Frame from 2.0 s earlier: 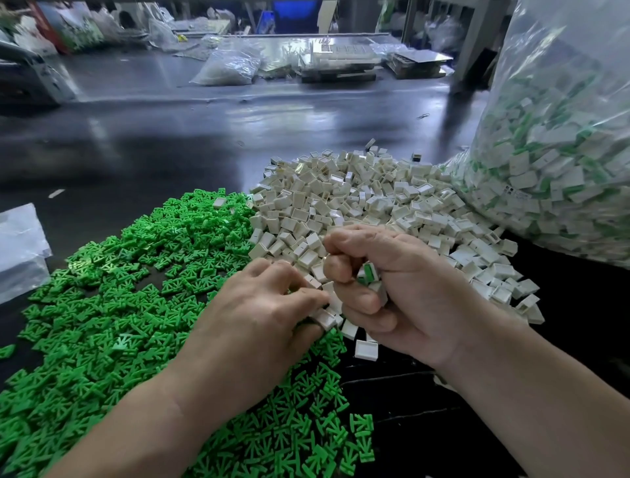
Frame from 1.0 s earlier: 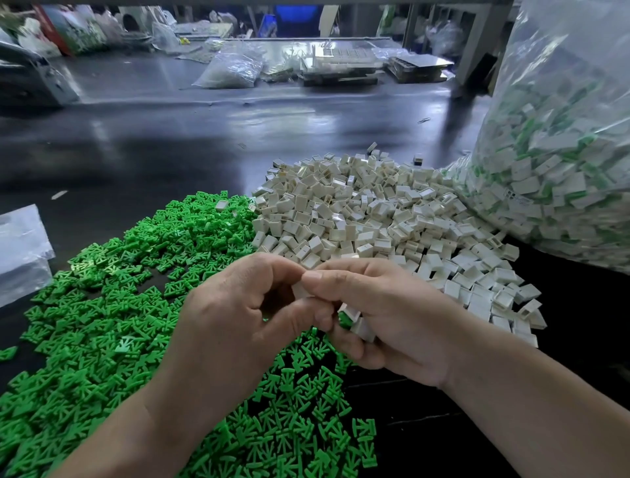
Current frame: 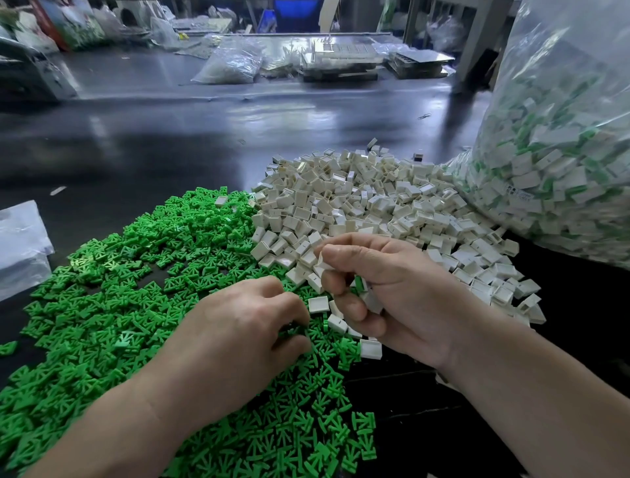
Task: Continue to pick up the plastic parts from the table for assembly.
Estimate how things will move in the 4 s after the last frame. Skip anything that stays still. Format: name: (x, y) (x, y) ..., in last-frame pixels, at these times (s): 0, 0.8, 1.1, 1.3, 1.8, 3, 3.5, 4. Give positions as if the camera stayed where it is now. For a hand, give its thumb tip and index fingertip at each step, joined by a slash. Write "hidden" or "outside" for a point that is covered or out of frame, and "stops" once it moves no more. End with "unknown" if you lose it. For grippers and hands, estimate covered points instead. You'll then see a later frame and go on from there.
bunch of assembled green-and-white parts: (364, 292) (353, 310) (353, 308) (351, 309) (351, 310) (351, 316) (353, 294) (384, 270)
white plastic housing: (323, 258) (304, 280) (303, 270) (302, 276) (302, 271) hidden (315, 260) hidden
green plastic clip: hidden (290, 271) (292, 270) (292, 271) (294, 272) hidden (305, 256) hidden
left hand: (320, 347)/(309, 324) (280, 265)/(288, 275) (275, 260)/(292, 268) (274, 260)/(291, 267) (288, 261)/(293, 268) (307, 278)/(315, 265) (299, 258)/(312, 249) (341, 304)/(312, 277)
right hand: (320, 255)/(314, 258) (305, 279)/(302, 284) (305, 267)/(314, 286) (305, 271)/(314, 289) (305, 264)/(317, 288) (305, 275)/(292, 297) (315, 253)/(319, 292) (347, 230)/(345, 232)

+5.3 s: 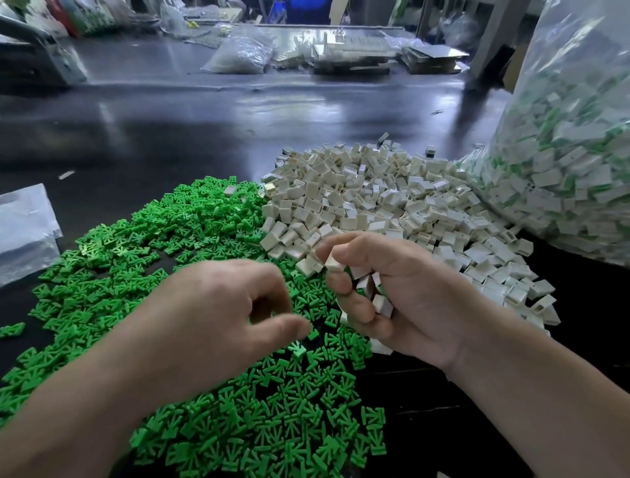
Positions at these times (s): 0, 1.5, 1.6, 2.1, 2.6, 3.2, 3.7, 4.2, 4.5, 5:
bunch of assembled green-and-white parts: (376, 294) (368, 304) (368, 303) (368, 304) (368, 309) (373, 314) (397, 260) (397, 261) (384, 272) (371, 285)
white plastic housing: (335, 262) (315, 256) (314, 252) (317, 249) (315, 260) (351, 244) (383, 230) hidden hidden hidden
green plastic clip: hidden (308, 253) (308, 248) (310, 246) (307, 257) (344, 237) (372, 221) hidden hidden hidden
left hand: (323, 328)/(296, 304) (301, 257)/(298, 254) (306, 255)/(301, 254) (307, 256)/(300, 251) (313, 246)/(340, 240) (320, 256)/(334, 242) (256, 222)/(273, 218) (312, 294)/(320, 269) (321, 286)/(312, 285) (326, 261)/(306, 227)
right hand: (334, 262)/(316, 256) (316, 259)/(310, 268) (317, 256)/(312, 264) (321, 249)/(310, 262) (319, 257)/(301, 276) (316, 253)/(296, 279) (372, 221)/(381, 236) (362, 211)/(368, 228) (344, 228)/(355, 241) (325, 240)/(322, 250)

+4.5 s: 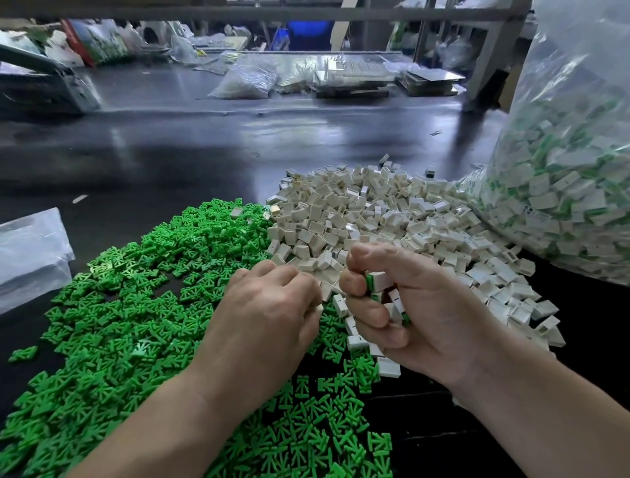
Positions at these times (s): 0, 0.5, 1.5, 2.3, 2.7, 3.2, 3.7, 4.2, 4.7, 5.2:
bunch of assembled green-and-white parts: (386, 297) (374, 310) (373, 313) (373, 325) (354, 321) (364, 328) (368, 329) (369, 319) (392, 290) (379, 303)
white plastic housing: hidden (336, 268) (332, 276) (321, 279) (318, 281) (321, 291) (322, 287) (324, 275) hidden hidden
green plastic clip: hidden hidden hidden (291, 271) (312, 279) (313, 289) (316, 281) (318, 274) hidden hidden
left hand: (325, 308)/(316, 308) (330, 287)/(310, 253) (296, 304)/(295, 302) (284, 270)/(296, 260) (303, 281)/(307, 276) (316, 273)/(347, 271) (326, 283)/(345, 268) (312, 271)/(339, 262) (308, 301)/(294, 271) (313, 304)/(303, 301)
right hand: (346, 254)/(358, 267) (329, 265)/(326, 275) (328, 276)/(329, 281) (322, 284)/(318, 286) (319, 283)/(316, 295) (323, 291)/(307, 304) (323, 283)/(306, 301) (327, 275)/(316, 301) (354, 258)/(362, 261) (338, 271)/(338, 271)

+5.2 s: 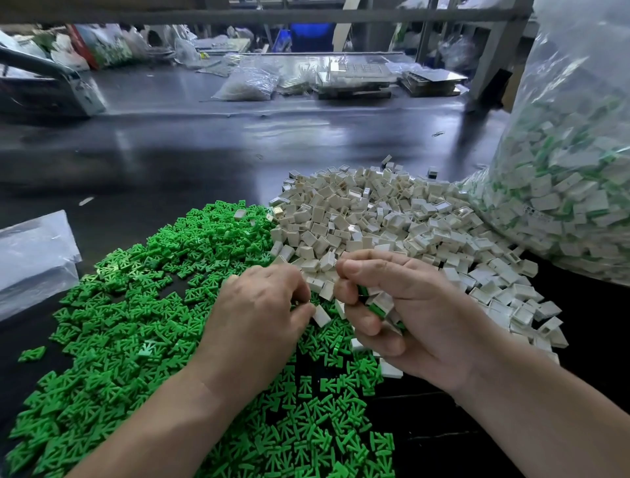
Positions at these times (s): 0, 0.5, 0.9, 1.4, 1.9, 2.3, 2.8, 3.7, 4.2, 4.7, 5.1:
bunch of assembled green-and-white parts: (381, 305) (369, 328) (381, 306) (379, 312) (369, 330) (368, 326) (379, 328) (376, 341) (385, 305) (396, 292) (375, 318)
white plastic housing: hidden (329, 264) (335, 266) (333, 284) (320, 290) (324, 286) (330, 281) (326, 301) (354, 271) hidden hidden
green plastic clip: hidden hidden hidden hidden (306, 284) (314, 283) (320, 282) (334, 272) (343, 266) hidden hidden
white plastic housing: hidden hidden hidden hidden hidden hidden hidden hidden (326, 313) (325, 314) (315, 277)
left hand: (316, 305)/(307, 302) (318, 281)/(322, 258) (325, 297)/(303, 301) (300, 324)/(299, 321) (290, 278)/(306, 266) (302, 276)/(313, 265) (321, 274)/(343, 263) (335, 300)/(337, 286) (304, 262)/(312, 259) (340, 318)/(319, 310) (324, 280)/(309, 279)
right hand: (341, 273)/(341, 273) (320, 277)/(320, 288) (338, 268)/(339, 267) (333, 289)/(334, 287) (317, 288)/(321, 297) (321, 282)/(324, 292) (333, 276)/(335, 298) (323, 293)/(330, 315) (342, 271)/(352, 295) (365, 271)/(354, 255) (327, 279)/(330, 292)

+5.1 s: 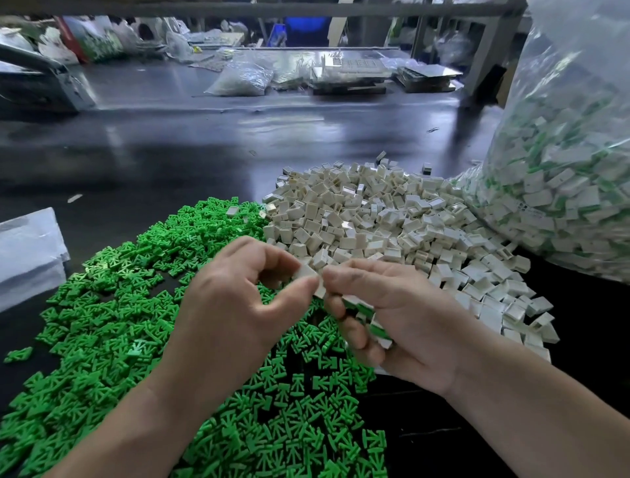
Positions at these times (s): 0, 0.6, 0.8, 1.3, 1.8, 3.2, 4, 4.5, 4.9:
bunch of assembled green-and-white parts: (366, 316) (374, 311) (370, 313) (370, 324) (369, 335) (371, 338) (366, 332) (365, 330) (366, 317)
white plastic housing: (306, 275) (337, 265) (335, 261) (328, 274) (314, 287) (311, 298) (313, 287) (315, 279) hidden
left hand: (316, 278)/(301, 277) (298, 317)/(267, 297) (301, 319)/(281, 283) (281, 281)/(282, 295) (308, 302)/(304, 280) (312, 274)/(331, 283) (322, 283)/(332, 270) (307, 293)/(314, 269) (325, 293)/(324, 276)
right hand: (318, 277)/(321, 291) (327, 280)/(338, 275) (321, 278)/(331, 276) (316, 289)/(320, 291) (308, 295)/(310, 304) (311, 298)/(304, 313) (316, 284)/(297, 300) (313, 277)/(317, 305) (322, 274)/(310, 288)

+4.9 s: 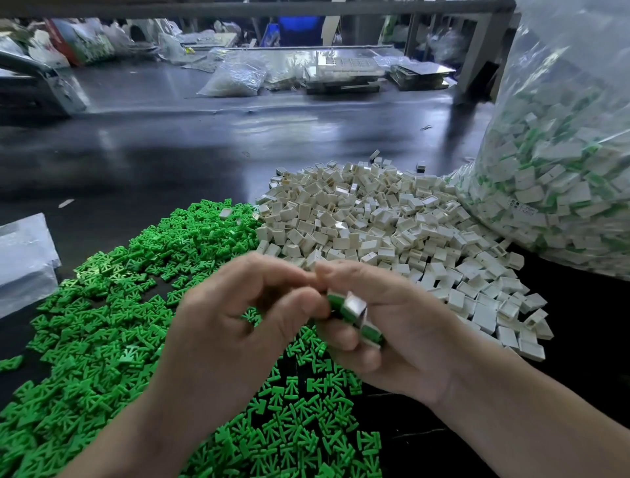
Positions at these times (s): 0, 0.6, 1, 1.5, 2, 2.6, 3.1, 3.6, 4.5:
bunch of assembled green-and-white parts: (356, 317) (370, 297) (360, 332) (368, 305) (362, 312) (364, 317) (363, 325) (352, 330) (347, 328)
white plastic housing: hidden hidden (294, 280) (331, 272) (328, 281) (320, 278) (314, 286) (303, 284) (307, 282)
left hand: (314, 294)/(313, 277) (284, 295)/(288, 275) (315, 294)/(295, 248) (285, 279)/(267, 252) (286, 304)/(278, 285) (283, 322)/(270, 303) (272, 281)/(275, 274) (286, 275)/(284, 273) (290, 276)/(289, 277)
right hand: (310, 275)/(300, 290) (336, 277)/(326, 267) (302, 299)/(294, 301) (325, 267)/(333, 276) (320, 292)/(312, 286) (314, 289)/(295, 282) (314, 299)/(311, 288) (302, 282)/(302, 297) (306, 282)/(302, 297)

